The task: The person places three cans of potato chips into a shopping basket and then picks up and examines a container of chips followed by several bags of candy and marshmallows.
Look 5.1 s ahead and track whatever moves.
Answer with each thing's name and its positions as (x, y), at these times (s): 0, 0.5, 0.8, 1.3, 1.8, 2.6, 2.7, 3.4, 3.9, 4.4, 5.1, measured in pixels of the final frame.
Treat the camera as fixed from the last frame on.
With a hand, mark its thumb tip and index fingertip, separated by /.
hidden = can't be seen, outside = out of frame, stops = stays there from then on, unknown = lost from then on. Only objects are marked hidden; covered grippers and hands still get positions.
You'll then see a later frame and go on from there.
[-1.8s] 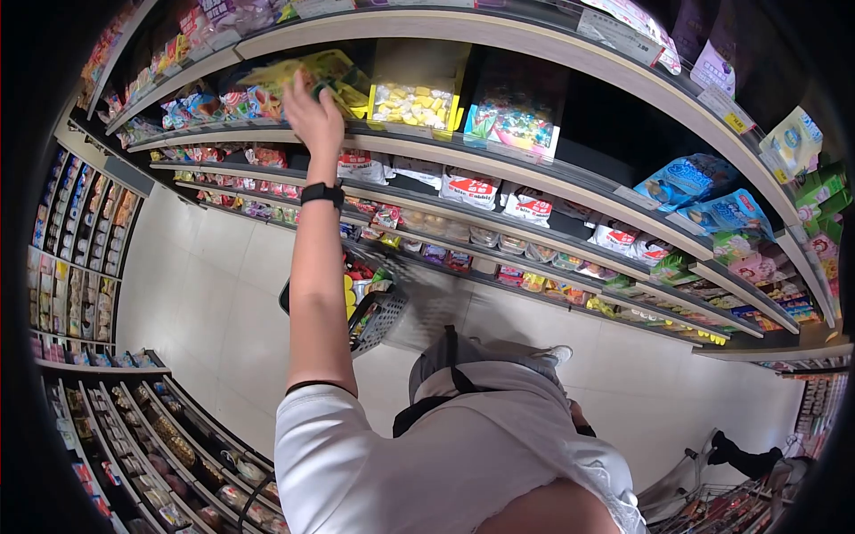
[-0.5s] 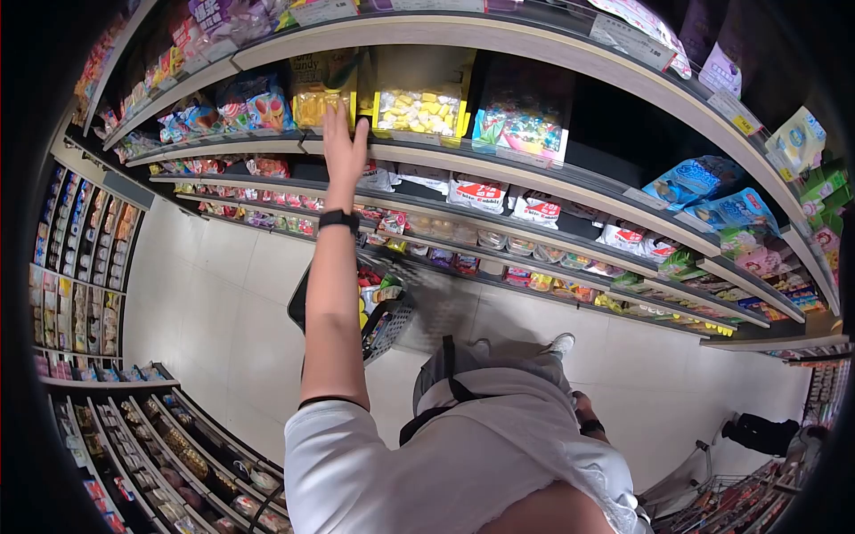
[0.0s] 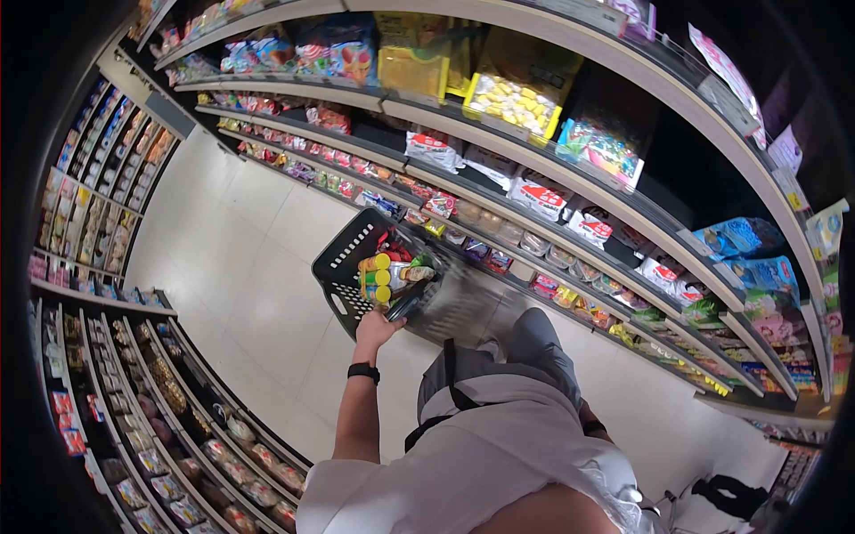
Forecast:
black shopping basket: (382, 275) (341, 256) (326, 218) (304, 196) (267, 195) (176, 164) stops
yellow corn candy bag: (413, 59) (413, 59) (413, 59) (413, 59) (402, 57) (298, 104) (295, 105) (273, 99) (270, 100) (260, 129) (258, 120)
left hand: (407, 322)/(387, 312) (367, 302)/(360, 301) (355, 265)/(349, 267) (318, 224)/(313, 230) (270, 196)/(265, 200) (264, 146)/(283, 126) (266, 146)/(287, 122) (253, 133)/(269, 109) (250, 136)/(267, 114) (230, 141)/(260, 121) (254, 123)/(262, 119)
right hand: (565, 395)/(563, 396) (547, 335)/(544, 335) (501, 296)/(503, 298) (408, 98)/(408, 84) (419, 61)/(441, 58) (308, 126)/(313, 125) (301, 128)/(307, 126) (269, 144)/(288, 139) (265, 150)/(283, 142) (275, 134)/(274, 133) (258, 142)/(247, 152)

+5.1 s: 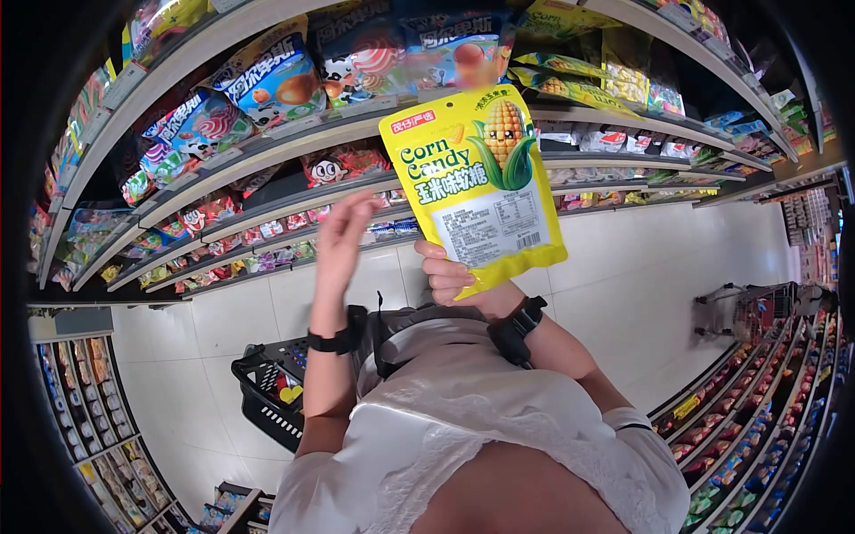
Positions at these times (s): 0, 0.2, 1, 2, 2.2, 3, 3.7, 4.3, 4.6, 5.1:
black shopping basket: (281, 391) (281, 391) (291, 367) (295, 363) (295, 363) (315, 350) (318, 354) (298, 366) (289, 373) (252, 380)
yellow corn candy bag: (473, 190) (483, 186) (437, 191) (330, 284) (249, 322) (314, 362) (314, 362) (291, 382) (275, 392) (226, 398)
bunch of yellow corn candy bags: (566, 83) (566, 83) (566, 83) (566, 83) (566, 83) (553, 53) stops
left hand: (362, 210)/(366, 198) (253, 283)/(234, 281) (300, 347)/(301, 359) (293, 305)/(297, 290) (241, 338)/(239, 330) (343, 323)/(334, 323) (344, 327)/(333, 324) (341, 329)/(324, 325) (337, 332)/(323, 329) (302, 355)/(289, 348)
right hand: (453, 228)/(448, 254) (460, 223)/(453, 248) (430, 232)/(425, 256) (378, 267)/(377, 266) (451, 212)/(452, 189) (586, 28)/(591, 39) (590, 18)/(603, 17) (569, 74)/(608, 61) (475, 209)/(481, 183) (422, 265)/(419, 260)

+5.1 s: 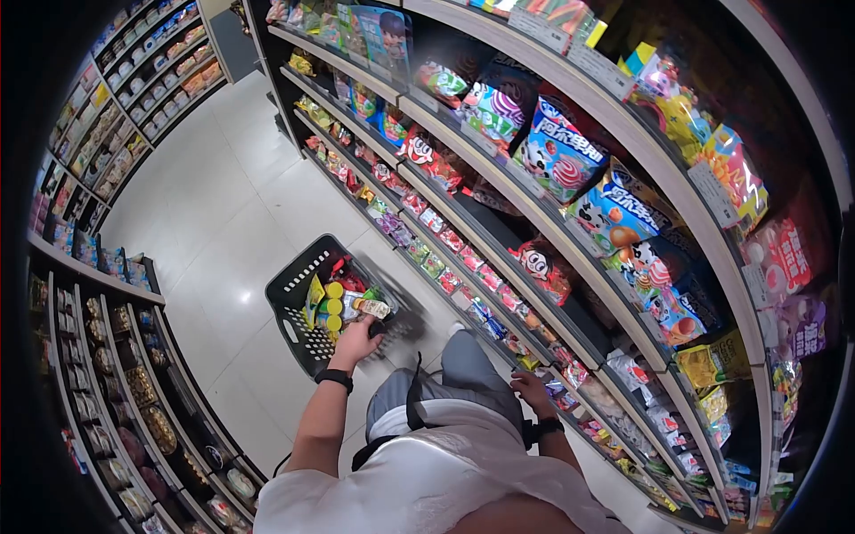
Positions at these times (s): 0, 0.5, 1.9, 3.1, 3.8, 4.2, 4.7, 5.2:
black shopping basket: (330, 304) (299, 240) (261, 113) (251, 111) (237, 60) stops
yellow corn candy bag: (314, 300) (291, 233) (259, 130) (255, 137) stops
green lollipop bag: hidden (350, 25) (350, 25) (350, 25) (352, 25) (351, 24) (300, 41) (291, 75)
left hand: (380, 337)/(375, 319) (336, 288)/(322, 284) (296, 131)/(289, 138) (291, 119)/(286, 123) (347, 25)/(346, 16) (338, 29)/(338, 28) (287, 44)/(294, 44) (283, 63)/(296, 70)
right hand: (512, 383)/(512, 377) (490, 341)/(489, 345) (223, 52)/(220, 39) (206, 74)/(203, 69) (286, 184)/(305, 185) (286, 188)/(305, 189) (283, 101)/(303, 94) (276, 107)/(288, 104)

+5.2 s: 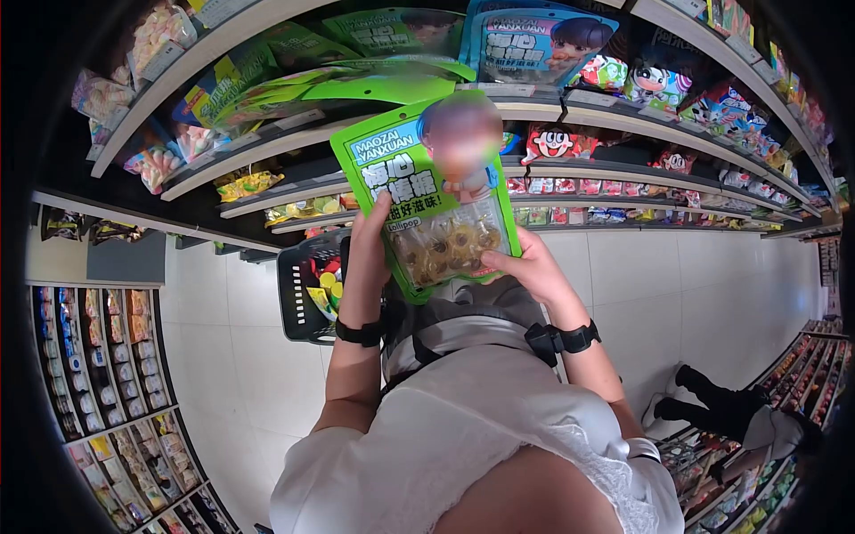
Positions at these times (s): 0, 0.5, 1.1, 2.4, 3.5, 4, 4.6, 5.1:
green lollipop bag: (430, 195) (461, 206) (471, 190) (469, 213) (461, 220) (281, 261) hidden hidden
bunch of green lollipop bags: (367, 83) (367, 83) (367, 83) (367, 83) (367, 83) (367, 83) (385, 73) (410, 45)
green caterpillar gummy bag: (269, 64) (269, 64) (269, 64) (269, 64) (269, 64) (269, 64) (260, 75) (293, 57)
left hand: (384, 192)/(404, 181) (411, 196)/(434, 193) (452, 242)/(456, 216) (425, 205)/(439, 204) (420, 214)/(433, 210) (267, 266)/(269, 266) (363, 97)/(315, 76) (372, 3)/outside
right hand: (486, 257)/(479, 235) (502, 254)/(494, 231) (510, 244)/(504, 224) (507, 258)/(496, 229) (503, 254)/(489, 235) (533, 249)/(519, 237) (544, 264)/(535, 257) (560, 291)/(556, 286)

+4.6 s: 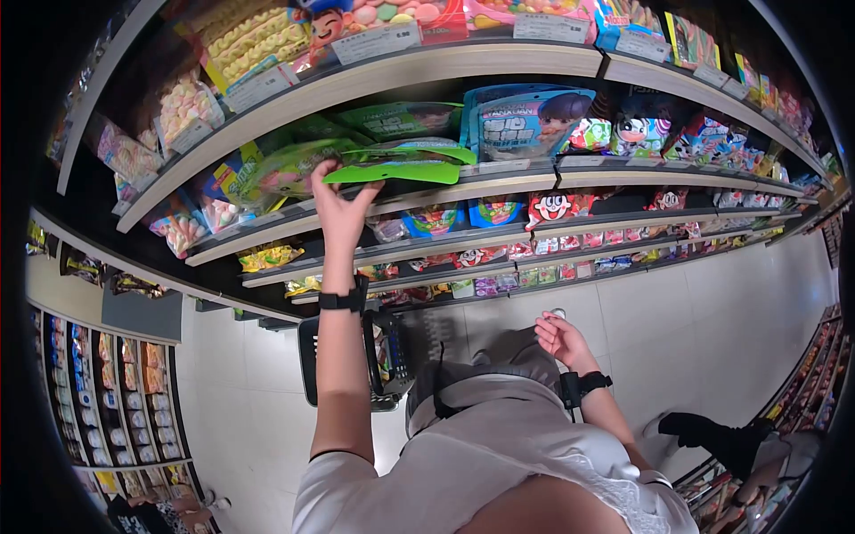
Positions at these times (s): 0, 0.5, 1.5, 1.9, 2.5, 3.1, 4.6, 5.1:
bunch of green lollipop bags: (398, 163) (416, 131) (414, 137) (409, 144) stops
green caterpillar gummy bag: (294, 171) (312, 147) (307, 157) (305, 167) (332, 158) (286, 172) (491, 255) (477, 260)
left hand: (380, 186)/(336, 165) (379, 91)/(360, 82) (418, 149)/(385, 150) (326, 175)/(284, 188) (300, 156)/(303, 169) (274, 173)/(267, 171) (460, 309)/(457, 278) (444, 301)/(449, 274)
right hand: (553, 323)/(545, 317) (572, 345)/(567, 341) (565, 348)/(560, 346) (562, 348)/(557, 345) (560, 349)/(555, 347) (559, 334)/(554, 331) (530, 303)/(529, 274) (521, 303)/(511, 278)

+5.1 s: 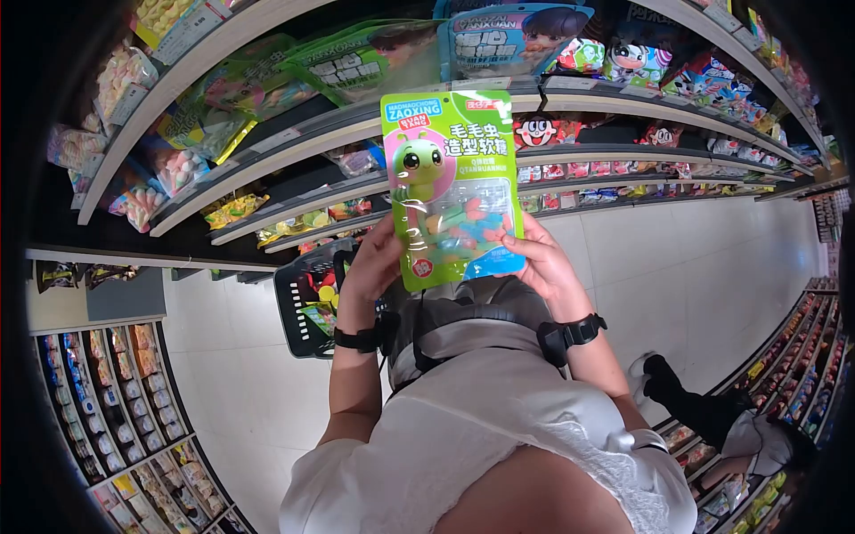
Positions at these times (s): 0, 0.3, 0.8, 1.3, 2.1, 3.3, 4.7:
green caterpillar gummy bag: (452, 188) (480, 174) (459, 172) (464, 176) (349, 224) hidden hidden
bunch of green caterpillar gummy bags: (261, 83) (261, 83) (261, 83) (261, 83) (261, 83) (282, 82) (249, 102)
left hand: (414, 238)/(419, 206) (446, 210)/(460, 186) (448, 196)/(442, 175) (450, 207)/(441, 184) (343, 247)/(335, 228) (249, 64)/(239, 59) (207, 121)/(183, 145)
right hand: (504, 238)/(492, 208) (492, 242)/(450, 257) (524, 236)/(510, 207) (514, 250)/(502, 220) (497, 270)/(470, 243) (541, 267)/(518, 236) (517, 261)/(488, 241)

